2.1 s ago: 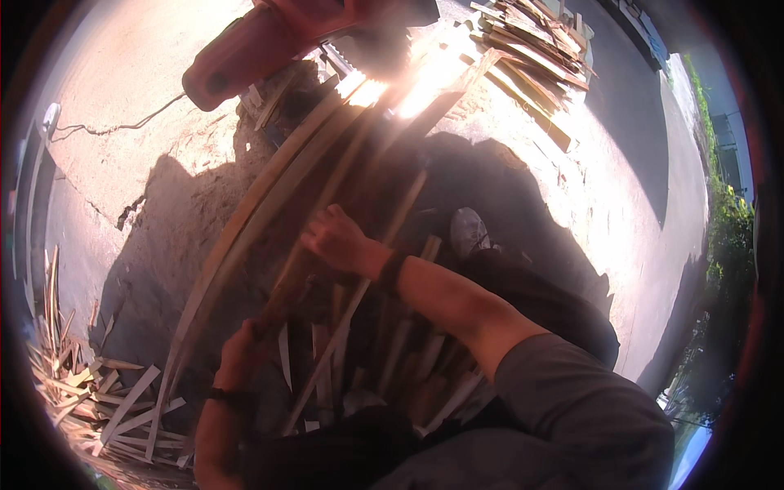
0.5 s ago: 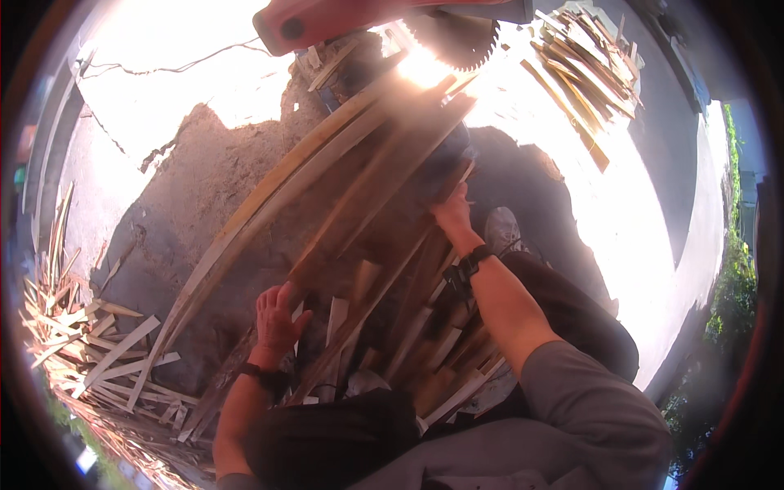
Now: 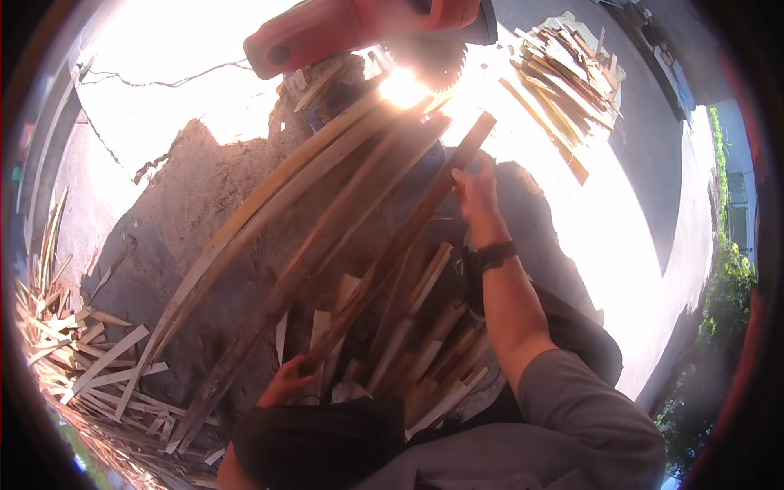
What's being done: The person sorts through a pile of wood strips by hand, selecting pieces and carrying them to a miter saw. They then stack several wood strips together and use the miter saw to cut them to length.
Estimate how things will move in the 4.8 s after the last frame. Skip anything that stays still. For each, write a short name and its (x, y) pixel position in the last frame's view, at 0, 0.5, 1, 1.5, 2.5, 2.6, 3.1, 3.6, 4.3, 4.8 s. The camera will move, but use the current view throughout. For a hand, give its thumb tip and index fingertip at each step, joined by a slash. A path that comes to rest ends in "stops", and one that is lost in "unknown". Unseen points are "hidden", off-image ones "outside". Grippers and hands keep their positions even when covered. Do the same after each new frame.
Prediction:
bundle of long wood strips: (282, 202) (282, 202) (328, 203) (328, 202) (323, 204) (325, 203) (316, 215) (314, 219) (321, 202) (328, 189)
narrow brown wood strip: (394, 251) (374, 184) (372, 200) hidden hidden hidden hidden hidden hidden hidden
left hand: (321, 375)/(316, 356) (297, 283)/(282, 253) (294, 232)/(271, 193) (266, 201)/(261, 205) (304, 204)/(298, 196) (300, 205)/(295, 198) (273, 228)/(274, 228) (281, 236)/(277, 221) (314, 208)/(292, 176) (340, 213)/(323, 169)
right hand: (467, 169)/(488, 148) (439, 143)/(440, 128) (368, 222)/(373, 221) (327, 228)/(344, 222) (328, 223)/(329, 222) (329, 222)/(330, 220) (331, 224)/(331, 225) (324, 238)/(324, 239) (327, 208)/(321, 216) (352, 214)/(355, 212)

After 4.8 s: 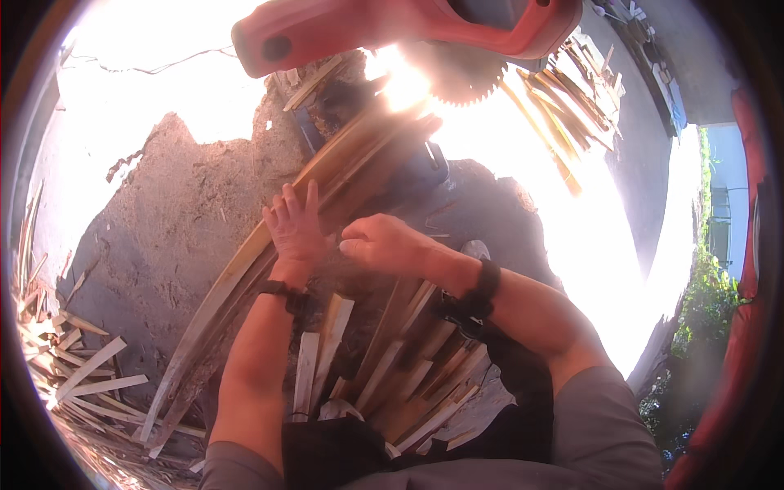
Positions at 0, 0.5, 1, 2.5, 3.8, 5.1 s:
red miter saw: (404, 27) (416, 5) (395, 20) (407, 79) (410, 55) (410, 55)
bundle of long wood strips: (312, 202) (320, 191) (310, 205) (304, 202) (283, 237) (339, 237)
left hand: (325, 229)/(307, 181) (332, 230)/(314, 178) (333, 233)/(316, 183) (329, 228)/(313, 177) (271, 252)/(267, 236) (331, 256)/(316, 235)
right hand: (345, 243)/(346, 237) outside outside (448, 116)/(453, 84) (294, 246)/(292, 241) (341, 266)/(330, 258)

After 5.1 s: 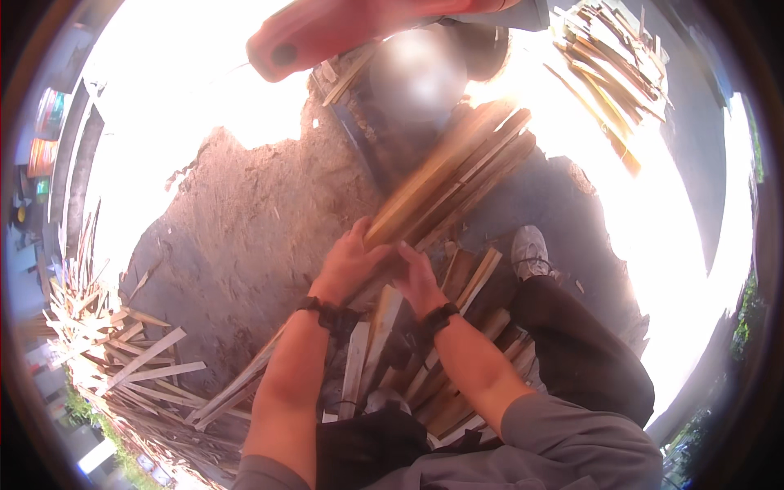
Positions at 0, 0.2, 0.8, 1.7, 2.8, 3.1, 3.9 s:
red miter saw: (392, 18) (392, 18) (392, 18) (392, 18) (337, 16) (351, 19) (373, 51)
bundle of long wood strips: (392, 227) (391, 231) (432, 249) (398, 201) (369, 189) stops
left hand: (383, 246)/(370, 226) (380, 254)/(370, 222) (411, 290)/(406, 248) (392, 225)/(383, 174) (377, 196)/(374, 154) stops
right hand: (394, 256)/(385, 248) (396, 249)/(390, 233) (455, 253)/(439, 237) (434, 159)/(446, 152) outside outside (451, 42)/(451, 29)

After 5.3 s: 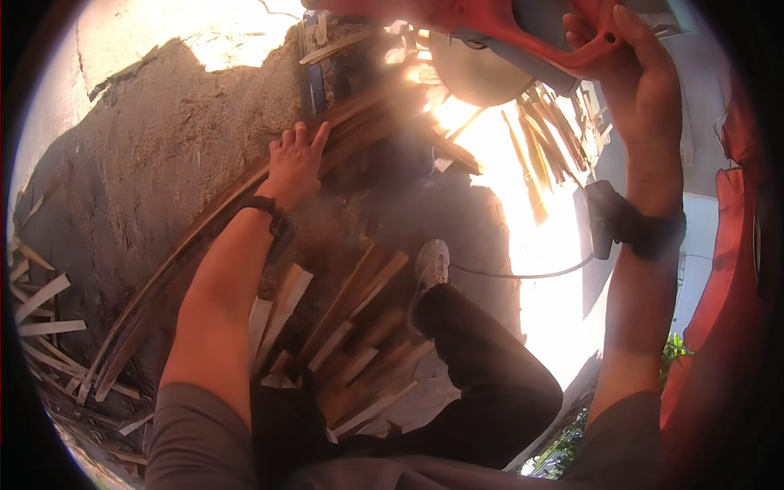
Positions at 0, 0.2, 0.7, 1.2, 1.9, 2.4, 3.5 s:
red miter saw: (472, 22) (473, 35) (473, 35) (473, 35) (473, 35) (473, 35) (442, 22)
bundle of long wood strips: (300, 159) (294, 159) (281, 214) (342, 237) (333, 190) (291, 166) (285, 169)
left hand: (310, 173)/(324, 121) (292, 195)/(299, 129) (259, 266)/(249, 212) (311, 281)/(308, 226) (314, 219)/(311, 165) (309, 164)/(302, 120) (304, 151)/(307, 119)
right hand: (627, 15)/outside (549, 131)/(553, 112) (275, 223)/(265, 221) (329, 244)/(321, 234) (364, 180)/(365, 179) (484, 108)/(491, 72) (532, 9)/(511, 6)

